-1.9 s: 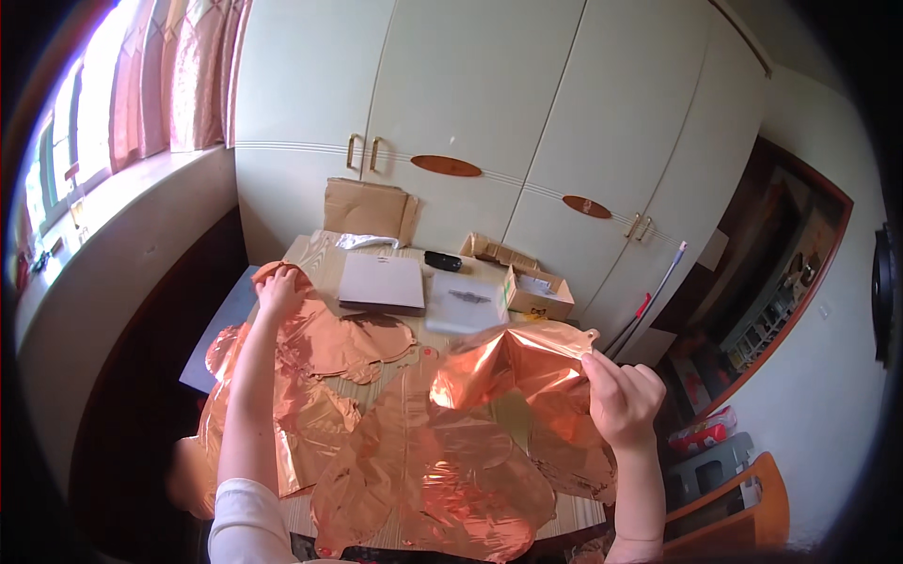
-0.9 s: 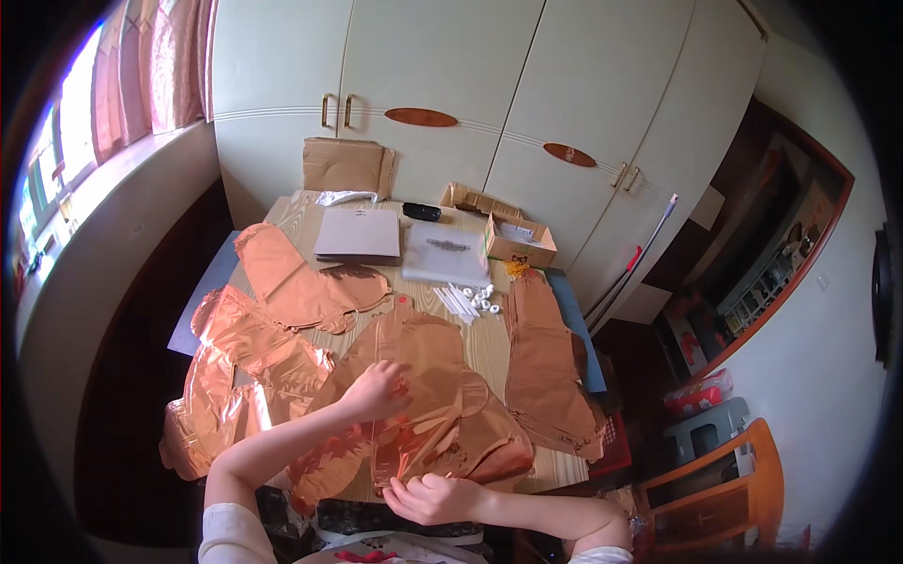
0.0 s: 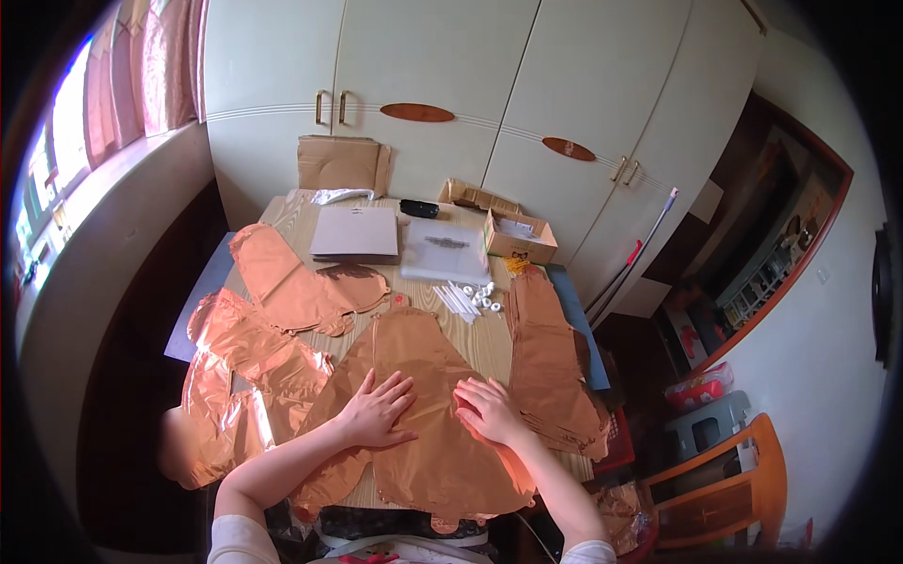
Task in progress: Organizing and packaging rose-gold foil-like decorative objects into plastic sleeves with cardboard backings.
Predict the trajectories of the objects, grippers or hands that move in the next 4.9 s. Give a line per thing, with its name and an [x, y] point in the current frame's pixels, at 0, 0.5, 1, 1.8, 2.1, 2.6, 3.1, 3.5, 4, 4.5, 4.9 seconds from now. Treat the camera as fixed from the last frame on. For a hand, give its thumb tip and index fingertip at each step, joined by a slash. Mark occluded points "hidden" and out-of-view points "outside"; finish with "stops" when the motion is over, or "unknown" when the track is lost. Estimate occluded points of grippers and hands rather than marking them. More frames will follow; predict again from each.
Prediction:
left hand: [413, 437]/[412, 391] [412, 438]/[414, 396] [417, 450]/[425, 404] unknown
right hand: [458, 411]/[457, 391] [460, 410]/[455, 393] [461, 410]/[454, 394] [462, 408]/[458, 393] [459, 391]/[473, 371] [470, 396]/[466, 396] [463, 399]/[472, 387] [448, 405]/[445, 390] [442, 418]/[439, 370] [445, 424]/[438, 366] [443, 425]/[441, 354]

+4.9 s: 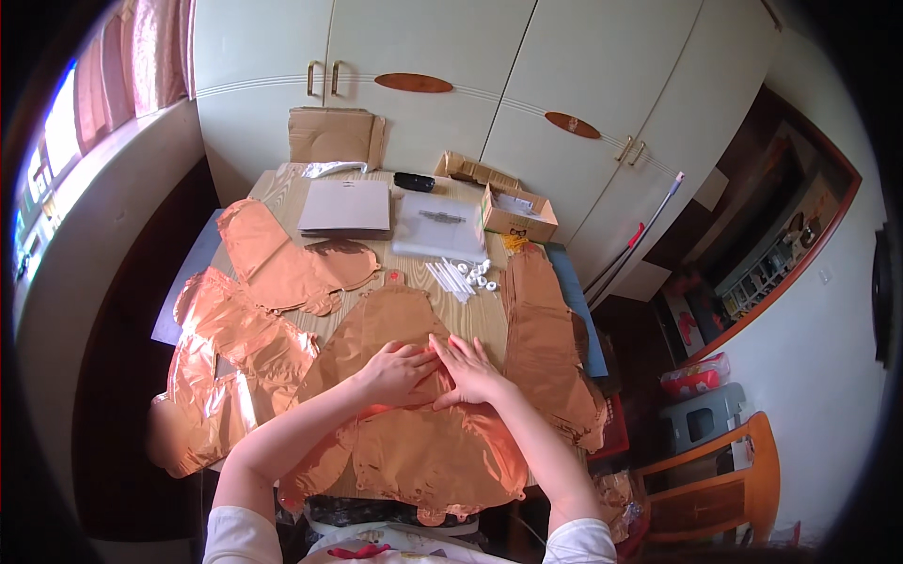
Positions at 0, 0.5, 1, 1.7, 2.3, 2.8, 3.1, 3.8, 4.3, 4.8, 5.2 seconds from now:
right hand: [435, 409]/[434, 335] [434, 434]/[427, 375] [499, 506]/[507, 483] [408, 500]/[412, 493] [443, 480]/[446, 461] [443, 476]/[445, 449] [441, 479]/[443, 449] [449, 488]/[445, 435] [419, 512]/[424, 458] unknown

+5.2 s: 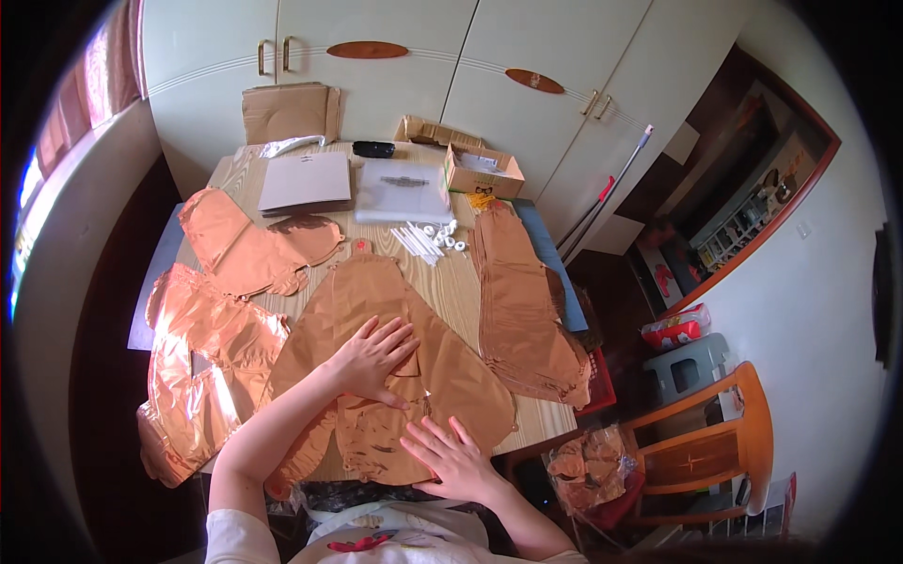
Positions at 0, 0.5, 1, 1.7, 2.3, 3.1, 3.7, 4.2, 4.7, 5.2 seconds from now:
right hand: [417, 486]/[403, 436] [424, 455]/[422, 416] [427, 453]/[425, 401] [439, 478]/[431, 465] [457, 477]/[461, 467] [433, 458]/[432, 431] [420, 471]/[413, 424] [422, 472]/[413, 422] [437, 470]/[422, 457] [442, 452]/[436, 426]

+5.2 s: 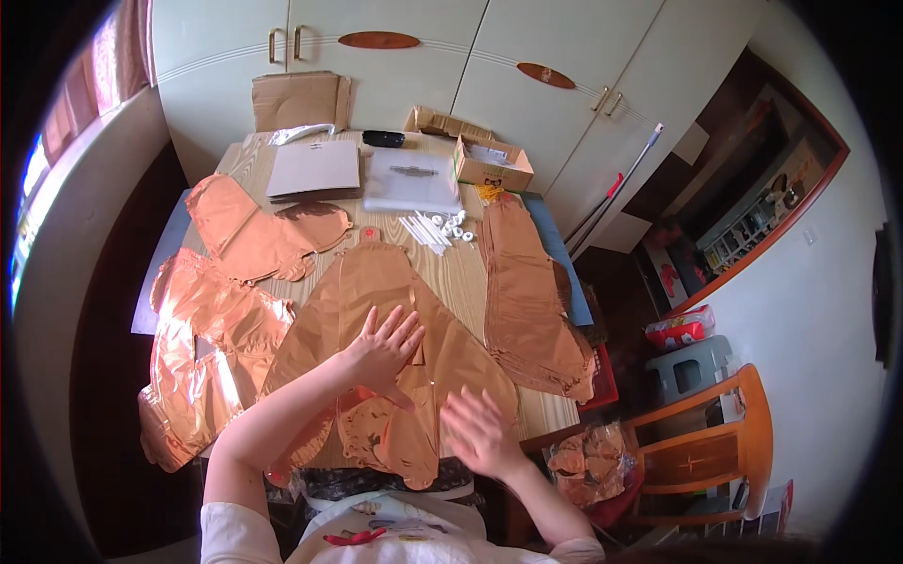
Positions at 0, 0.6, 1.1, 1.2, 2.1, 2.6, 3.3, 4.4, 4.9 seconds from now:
large rose-gold foil balloon: [387, 365] [374, 362] [371, 360] stops
left hand: [408, 412]/[416, 326] [392, 407]/[398, 322] [387, 409]/[391, 323] [387, 409]/[391, 323] [381, 349]/[368, 345] [379, 356]/[368, 348] [416, 313]/[396, 303] [414, 379]/[424, 359] [429, 368]/[419, 305]
right hand: [444, 443]/[439, 416] [440, 416]/[439, 377] [489, 404]/[514, 384] [489, 404]/[507, 388] [379, 416]/[377, 403] [439, 406]/[420, 396] stops

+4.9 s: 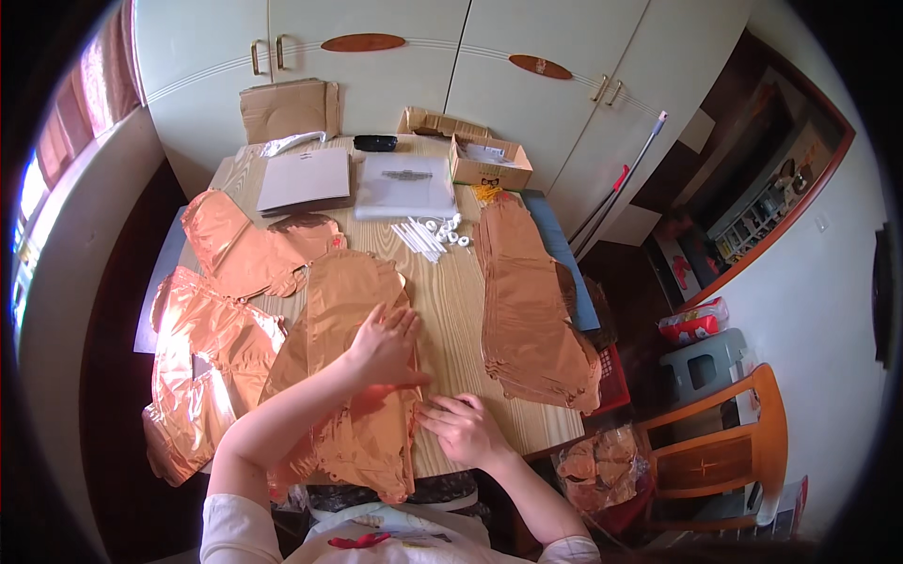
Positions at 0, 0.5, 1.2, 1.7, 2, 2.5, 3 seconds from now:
left hand: [426, 380]/[414, 315] [416, 368]/[409, 284] [418, 369]/[409, 284] [418, 357]/[403, 276] [427, 357]/[406, 278] [331, 395]/[318, 339] [347, 418]/[333, 348]
right hand: [438, 427]/[420, 415] [442, 430]/[421, 421] [443, 418]/[426, 412] [449, 423]/[432, 418] [443, 400]/[427, 390] [428, 373]/[425, 347] [424, 370]/[425, 342]

